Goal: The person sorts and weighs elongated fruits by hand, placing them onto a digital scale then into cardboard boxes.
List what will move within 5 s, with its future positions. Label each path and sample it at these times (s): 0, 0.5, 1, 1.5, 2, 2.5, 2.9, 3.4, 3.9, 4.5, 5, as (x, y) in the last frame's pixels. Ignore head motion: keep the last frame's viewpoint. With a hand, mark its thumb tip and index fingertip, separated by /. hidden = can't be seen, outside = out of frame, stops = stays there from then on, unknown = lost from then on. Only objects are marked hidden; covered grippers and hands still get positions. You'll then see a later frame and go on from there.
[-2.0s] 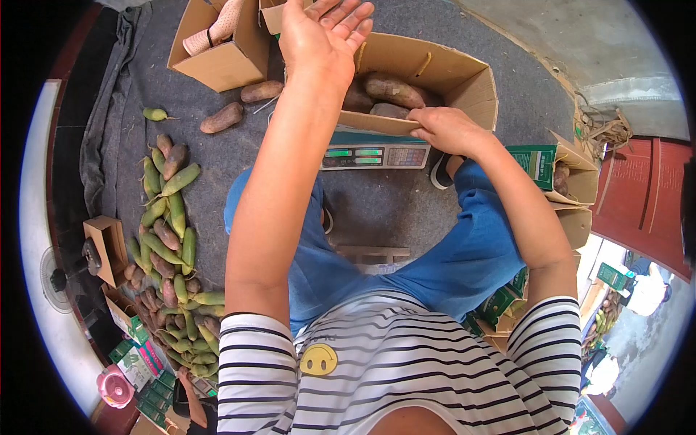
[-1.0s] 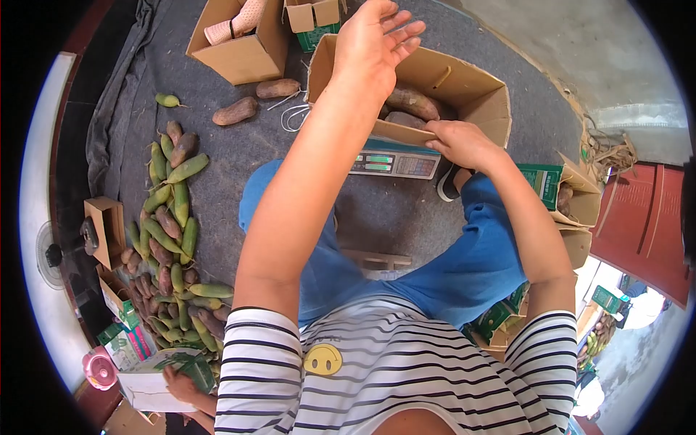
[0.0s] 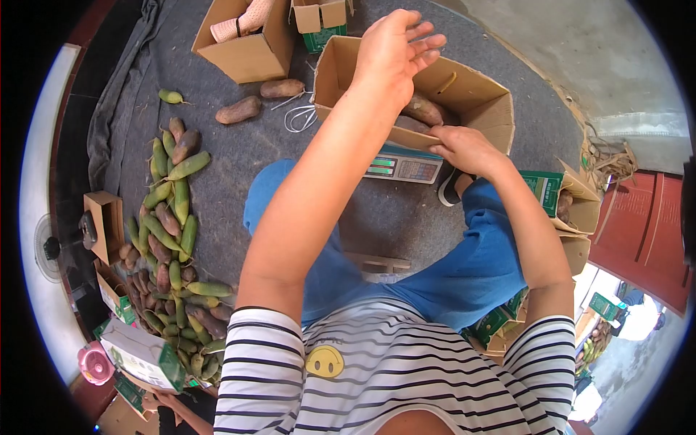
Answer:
large open carton of radishes: (435, 100) (432, 99) (433, 103) (431, 104) (430, 103) (433, 103) (433, 101) (392, 96) (390, 98) (385, 105) (397, 94)
left hand: (417, 14)/(419, 18) (420, 15)/(421, 18) (400, 10)/(419, 18) (356, 1)/(393, 21) (373, 5)/(406, 20) (401, 11)/(428, 26) (408, 11)/(434, 27) (457, 27)/(477, 42) (494, 24)/(510, 45) (250, 244)/(233, 242) (266, 224)/(244, 230)

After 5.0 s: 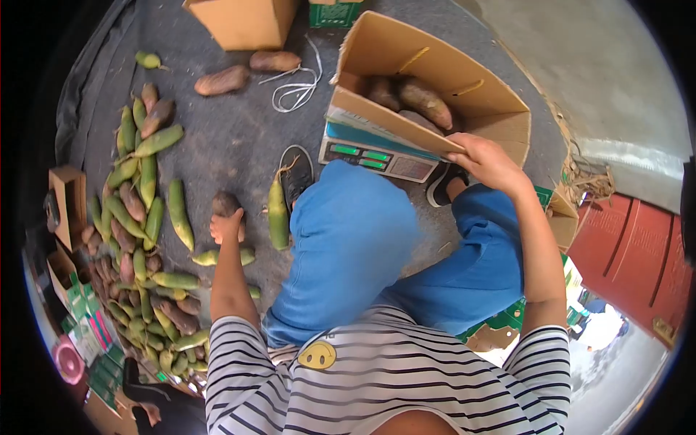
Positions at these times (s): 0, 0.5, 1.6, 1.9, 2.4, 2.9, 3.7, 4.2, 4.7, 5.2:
plump purple radish: (226, 212) (246, 189) (245, 125) stops
curved green radish: (221, 258) (221, 258) (237, 189) (252, 176) stops
long green radish with root: (278, 213) (278, 213) (278, 213) (278, 211) (277, 210) (242, 132) (389, 91) stops
empty green and white carton: hidden hidden hidden hidden (574, 323) (574, 323) (574, 323) (574, 323) (588, 312) (628, 137)
empty green and white carton: (573, 289) (573, 289) (573, 289) (573, 289) (573, 289) (573, 289) (573, 289) (573, 289) (574, 299) (583, 83)
left hand: (242, 213)/(217, 218) (241, 189)/(240, 186) (282, 207)/(266, 193) (283, 226)/(266, 215) (286, 218)/(265, 208) (370, 113)/(334, 54) (302, 193)/(296, 165) (546, 283)/(572, 254) (542, 247)/(568, 231) (506, 213)/(528, 182)
right hand: (454, 157)/(449, 143) (455, 159)/(452, 148) (454, 160)/(448, 146) (453, 160)/(447, 146) (452, 159)/(445, 146) (455, 162)/(450, 148) (496, 168)/(498, 147) (530, 376)/(524, 370) (562, 339)/(563, 333) (641, 153)/(637, 149)

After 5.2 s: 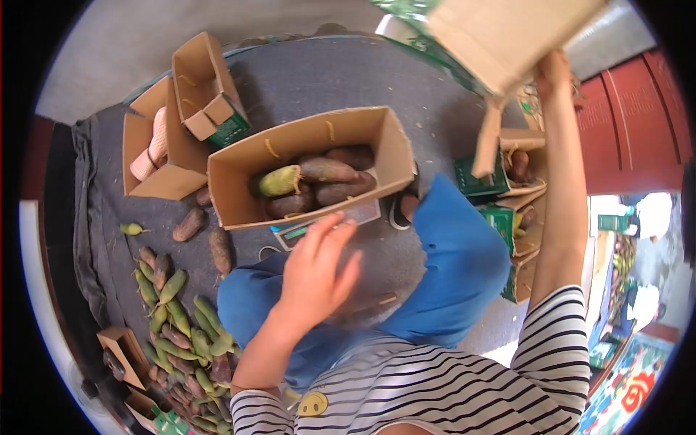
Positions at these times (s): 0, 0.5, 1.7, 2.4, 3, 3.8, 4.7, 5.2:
empty green and white carton: (500, 38) (285, 55) (250, 70) stops
empty green and white carton: (419, 33) (354, 37) (315, 64) stops
empty green and white carton: hidden hidden (505, 178) (475, 167) (406, 47) (379, 60) stops
green carton of mixed radishes: (514, 245) (514, 245) (514, 245) (514, 245) (514, 245) (522, 221) (507, 302) (487, 320)
green carton of purple radishes: (506, 165) (506, 165) (506, 165) (506, 165) (506, 165) (506, 165) (506, 165) (520, 172)
left hand: (356, 258)/(352, 224) (325, 267)/(315, 228) (328, 256)/(325, 227) (326, 251)/(319, 221) (326, 244)/(322, 215) (322, 243)/(319, 218) (338, 238)/(338, 215) (327, 234)/(328, 209)
right hand: (539, 37)/(534, 36) (307, 28)/(318, 26) (585, 224)/(600, 209) (450, 218)/(457, 215) (387, 67)/(391, 63) (548, 230)/(553, 238) (514, 331)/(508, 341) (531, 184)/(528, 198)

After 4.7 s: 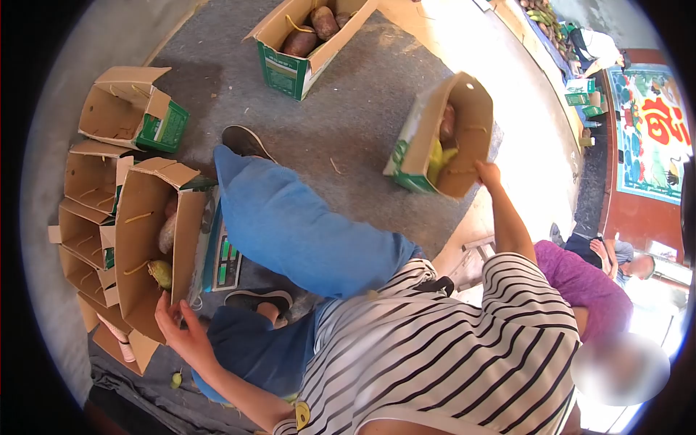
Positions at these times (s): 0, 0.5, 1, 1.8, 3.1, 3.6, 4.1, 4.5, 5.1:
thick green radish: hidden hidden hidden hidden hidden hidden (230, 414) (255, 350) (213, 380)
empty green and white carton: hidden (659, 142) (659, 142) (659, 142) (156, 62) (162, 66) (190, 62) stops
green carton of mixed radishes: (444, 138) (442, 170) (442, 170) (442, 170) (442, 170) hidden hidden hidden hidden
green carton of purple radishes: (310, 38) (303, 35) (359, 66) (377, 127) (377, 127) hidden hidden hidden hidden
left hand: (180, 304)/(164, 293) (177, 306)/(159, 294) (178, 307)/(160, 294) (177, 332)/(156, 325) (182, 317)/(157, 305) (191, 316)/(168, 304) (192, 360)/(176, 361) (267, 348)/(259, 354) (217, 373)/(211, 383)
right hand: (475, 161)/(479, 175) (333, 28)/(347, 41) (404, 80)/(408, 87) (335, 138)/(317, 99) (178, 36)/(180, 26) (204, 62)/(197, 55) (157, 316)/(141, 315) (158, 282)/(140, 276) (185, 254)/(179, 248)

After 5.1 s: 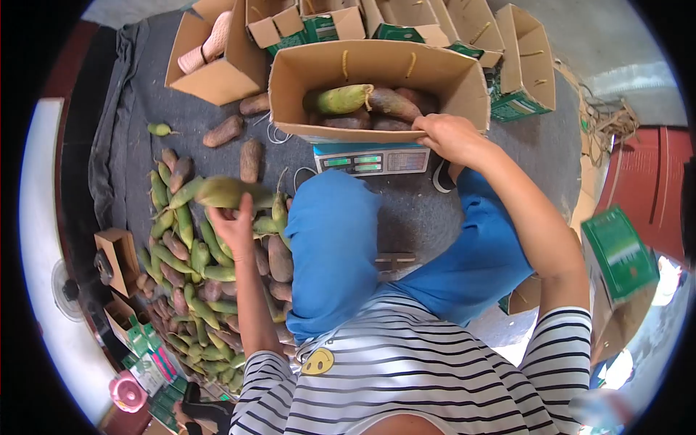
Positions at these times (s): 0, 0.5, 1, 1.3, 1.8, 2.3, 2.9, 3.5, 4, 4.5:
thick green radish: (232, 194) (486, 81) (193, 141) hidden hidden hidden hidden hidden hidden hidden
empty green and white carton: (620, 277) (620, 277) (620, 277) (620, 277) (524, 238) (562, 188) (556, 161) (567, 80) (560, 84) (585, 105)
left hand: (247, 199)/(223, 192) (416, 80)/(420, 29) (206, 165)/(182, 152) (204, 157)/(189, 138) (377, 162)/(384, 122) (358, 138)/(363, 125) (361, 137)/(365, 124) (353, 141)/(362, 128) (353, 137)/(361, 129) (360, 140)/(363, 129)
right hand: (422, 142)/(423, 132) (426, 142)/(423, 132) (430, 137)/(418, 128) (440, 142)/(434, 126) (494, 273)/(520, 257) (574, 222)/(579, 224) (534, 181)/(538, 182) (563, 98)/(564, 96) (555, 98)/(558, 90) (543, 183)/(551, 172)

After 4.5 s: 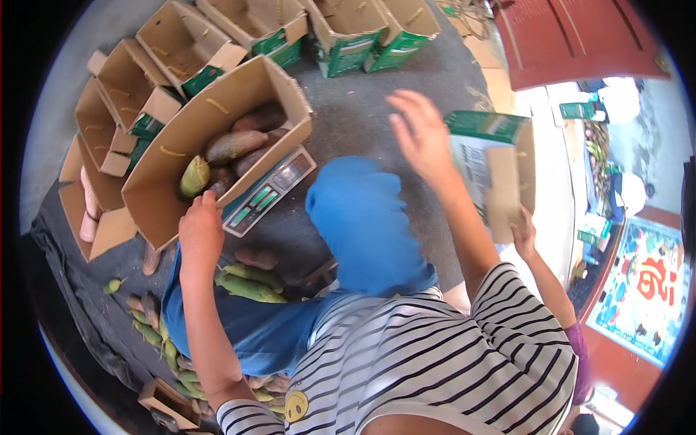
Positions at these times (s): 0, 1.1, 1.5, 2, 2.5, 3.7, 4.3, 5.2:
large open carton of radishes: (217, 150) (211, 146) (205, 151) (199, 153) (200, 159) (495, 240) (483, 239) (483, 239)
empty green and white carton: (492, 174) (482, 93) outside outside outside outside outside outside
left hand: (216, 214)/(210, 204) (215, 212)/(210, 201) (216, 213)/(212, 204) (212, 218)/(212, 204) (137, 216)/(124, 223) (399, 149)/(401, 127) (260, 175)/(254, 154) (279, 202)/(277, 194)
right hand: (401, 118)/(401, 100) (498, 148)/(501, 145) (520, 45)/(521, 33) (344, 16)/(331, 4) (277, 96)/(295, 84) (471, 283)/(470, 283) (418, 106)/(409, 100) outside

